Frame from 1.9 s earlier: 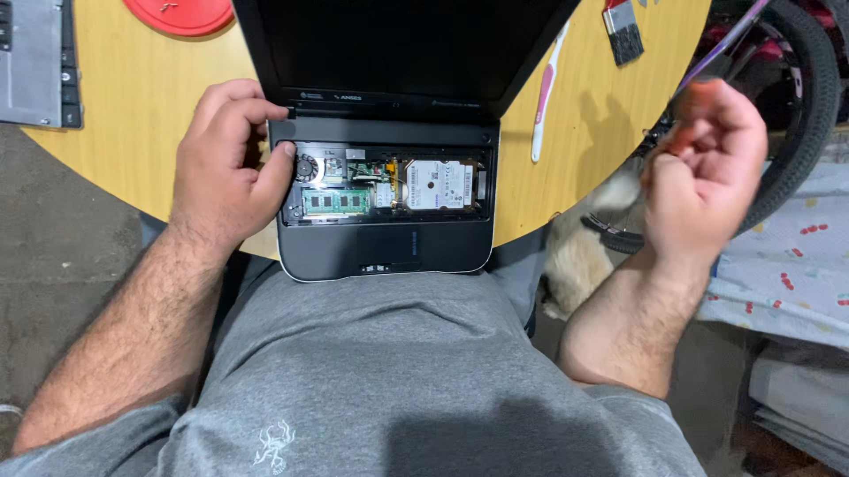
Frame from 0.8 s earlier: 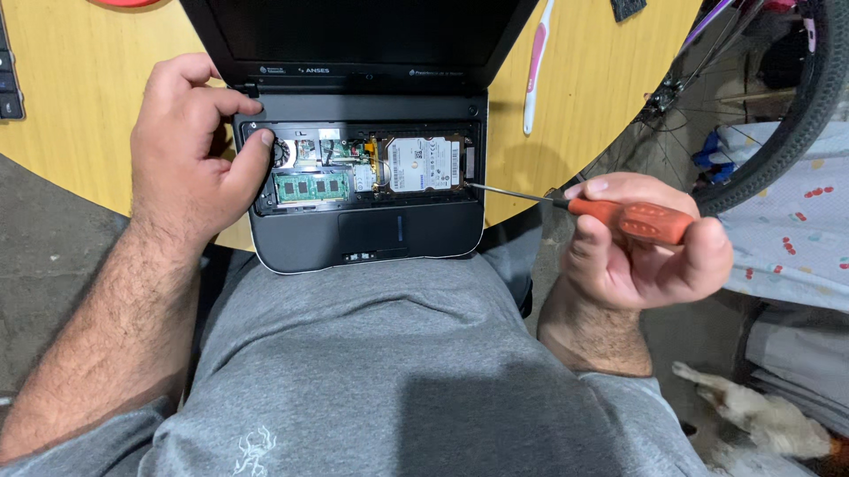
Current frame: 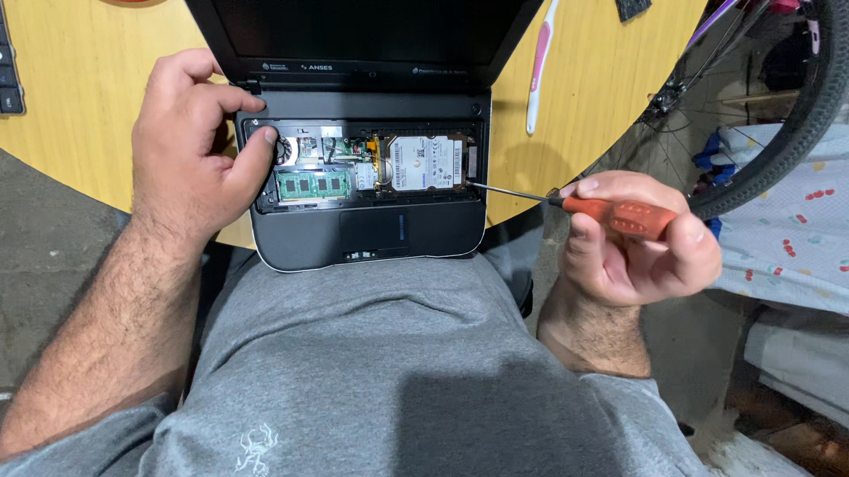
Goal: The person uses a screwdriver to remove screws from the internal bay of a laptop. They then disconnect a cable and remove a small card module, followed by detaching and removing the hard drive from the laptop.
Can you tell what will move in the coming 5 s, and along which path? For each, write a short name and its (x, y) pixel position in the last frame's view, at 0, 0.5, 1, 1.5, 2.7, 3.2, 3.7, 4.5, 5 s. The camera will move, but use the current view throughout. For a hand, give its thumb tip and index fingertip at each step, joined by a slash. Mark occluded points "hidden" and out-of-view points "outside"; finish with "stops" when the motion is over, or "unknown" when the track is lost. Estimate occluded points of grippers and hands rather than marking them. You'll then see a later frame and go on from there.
orange-handled screwdriver: (581, 205) (590, 215) (572, 220) (572, 193) (560, 184) (563, 202) (587, 196) (643, 232) (656, 220)
left hand: (262, 128)/(255, 102) (263, 128)/(254, 99) (261, 128)/(251, 98) (358, 175)/(363, 138) (509, 184)/(528, 194) (529, 216)/(506, 188) (437, 127)/(425, 136) (453, 203)/(448, 197) outside/(136, 6)
right hand: (585, 219)/(692, 231) (591, 249)/(643, 240) (702, 284)/(643, 257) (674, 226)/(660, 195) (605, 206)/(658, 157) (552, 220)/(661, 183) (591, 196)/(691, 182) (689, 250)/(825, 250) (706, 237)/(815, 218)

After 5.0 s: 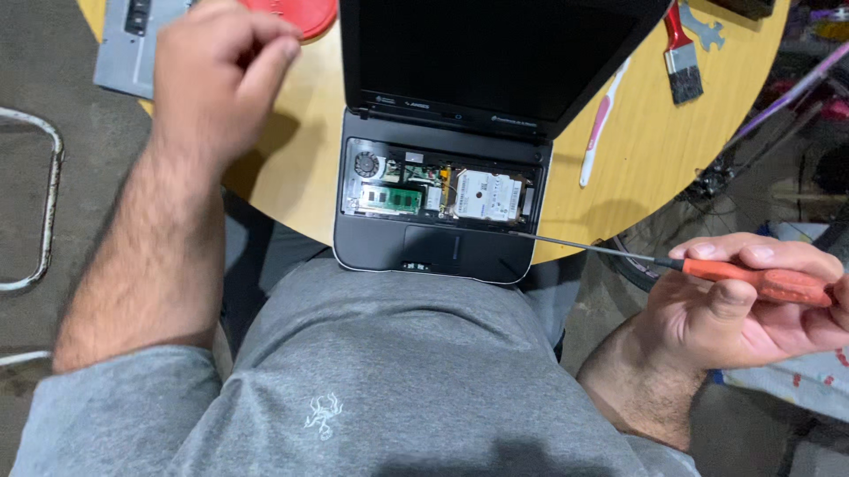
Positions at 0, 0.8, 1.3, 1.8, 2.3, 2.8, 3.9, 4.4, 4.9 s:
orange-handled screwdriver: (695, 268) (673, 259) (655, 221) (641, 209) (635, 203) (628, 182) (659, 180) (630, 219) (636, 208)
left hand: (294, 39)/(301, 47) (359, 130)/(363, 128) (403, 175)/(405, 175) (404, 177)/(406, 177) (402, 177)/(406, 179) (402, 176)/(405, 179) (392, 178)/(396, 180) (391, 176)/(396, 178) (398, 191)/(399, 193)
right hand: (742, 288)/(844, 280) (711, 278)/(816, 279) (674, 241)/(761, 247) (659, 227)/(735, 227) (704, 247)/(713, 211) (753, 188)/(727, 188) (755, 179)/(701, 150) (617, 238)/(665, 210) (684, 226)/(695, 184)

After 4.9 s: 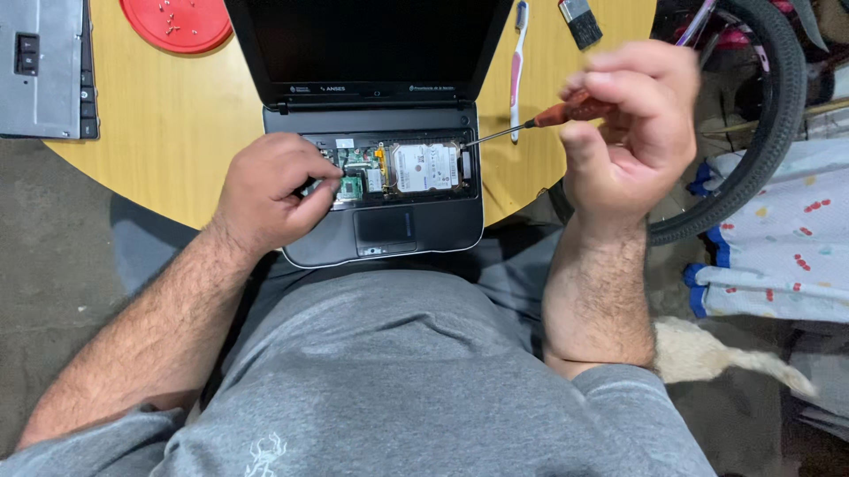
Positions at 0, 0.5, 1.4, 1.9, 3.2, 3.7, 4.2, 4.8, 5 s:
orange-handled screwdriver: (548, 118) (541, 106) (543, 98) (545, 124) (610, 142) (590, 174) (573, 174) (499, 169) (464, 167)
left hand: (336, 175)/(337, 177) (340, 181)/(336, 178) (429, 162)/(448, 123) (511, 122)/(517, 126) (438, 176)/(449, 138) (387, 162)/(394, 164) (179, 12)/(177, 21) (311, 148)/(312, 147) (309, 152)/(309, 154)
right hand: (591, 119)/(593, 82) (563, 101)/(597, 61) (559, 102)/(607, 57) (557, 122)/(591, 58) (642, 152)/(690, 81) (623, 195)/(675, 127) (600, 185)/(639, 132) (518, 185)/(612, 145) (478, 188)/(534, 141)

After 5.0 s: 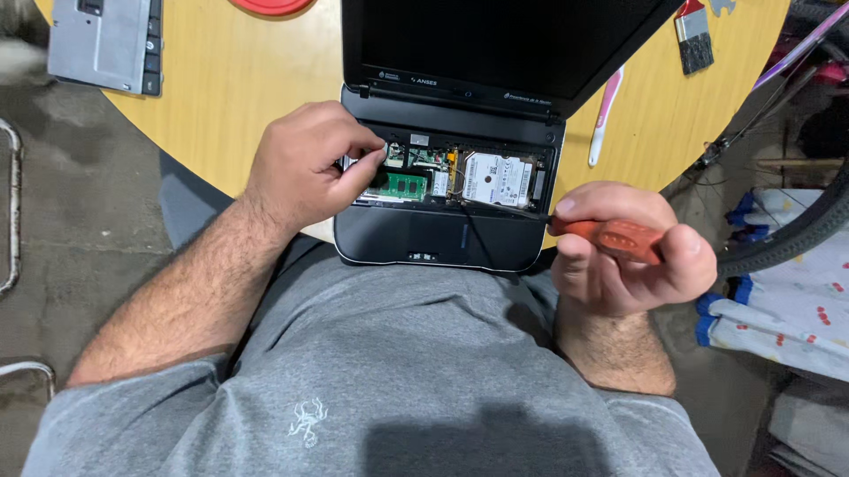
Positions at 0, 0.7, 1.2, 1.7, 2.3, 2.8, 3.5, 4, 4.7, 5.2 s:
orange-handled screwdriver: (573, 228) (542, 221) (517, 210) (492, 220) (501, 220) (497, 216) (500, 217) (495, 229) (597, 240) (628, 258)
left hand: (377, 148)/(376, 150) (380, 145)/(375, 150) (379, 146)/(375, 149) (396, 170)/(396, 167) (476, 211)/(484, 217) (479, 221)/(478, 209) (478, 222)/(477, 213) (484, 231)/(453, 212) (445, 218)/(456, 182) (429, 198)/(435, 191)
right hand: (574, 244)/(688, 240) (541, 236)/(638, 216) (576, 266)/(546, 233) (576, 240)/(551, 236) (594, 258)/(537, 228) (511, 234)/(526, 221) (502, 239)/(530, 227) (493, 244)/(527, 228) (629, 259)/(734, 244) (669, 283)/(786, 279)

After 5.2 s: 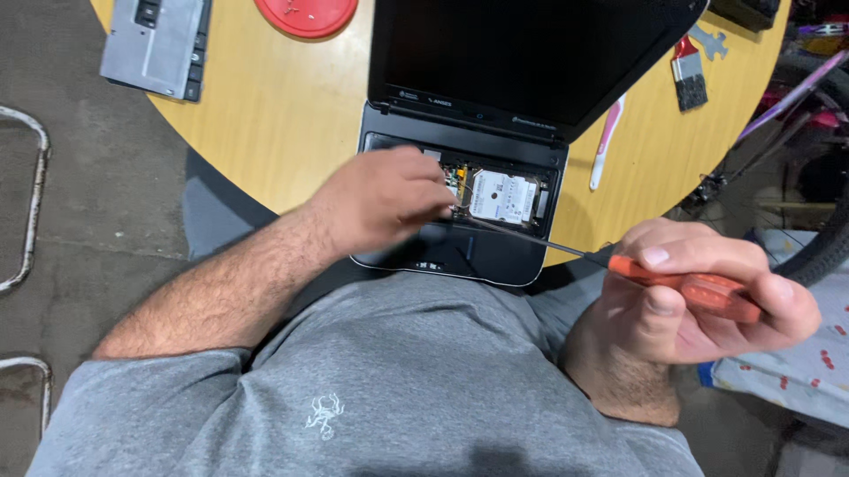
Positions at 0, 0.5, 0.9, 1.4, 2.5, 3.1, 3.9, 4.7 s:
orange-handled screwdriver: (624, 266) (631, 269) (644, 258) (567, 228) (517, 223) (508, 220) (514, 226) (522, 212)
left hand: (440, 210)/(446, 203) outside outside/(282, 20) (406, 164)/(408, 160) (403, 162)/(406, 161) (424, 175)/(428, 175) (490, 227)/(480, 220) (491, 225)/(481, 213)
right hand: (662, 291)/(765, 285) (664, 285)/(760, 280) (680, 274)/(775, 271) (586, 244)/(658, 223) (597, 266)/(564, 262) (599, 221)/(577, 250) (589, 232)/(523, 231) (508, 230)/(560, 155)

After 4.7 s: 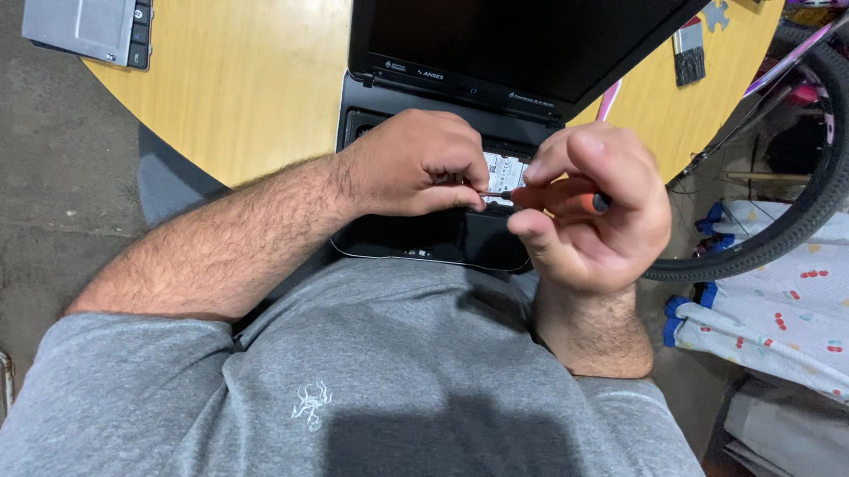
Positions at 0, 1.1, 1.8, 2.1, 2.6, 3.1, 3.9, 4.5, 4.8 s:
orange-handled screwdriver: (528, 197) (634, 246) (701, 289) (694, 281) (608, 252) (547, 222) (511, 221) (486, 204) (474, 204)
left hand: (490, 208)/(479, 195) (450, 200)/(449, 192) unknown
right hand: (517, 221)/(582, 139) (684, 283)/(782, 236) (762, 334)/(825, 303) (748, 324)/(820, 298) (652, 297)/(725, 249) (565, 247)/(630, 207) (527, 282)/(546, 230) (543, 242)/(508, 255) (534, 258)/(537, 234)

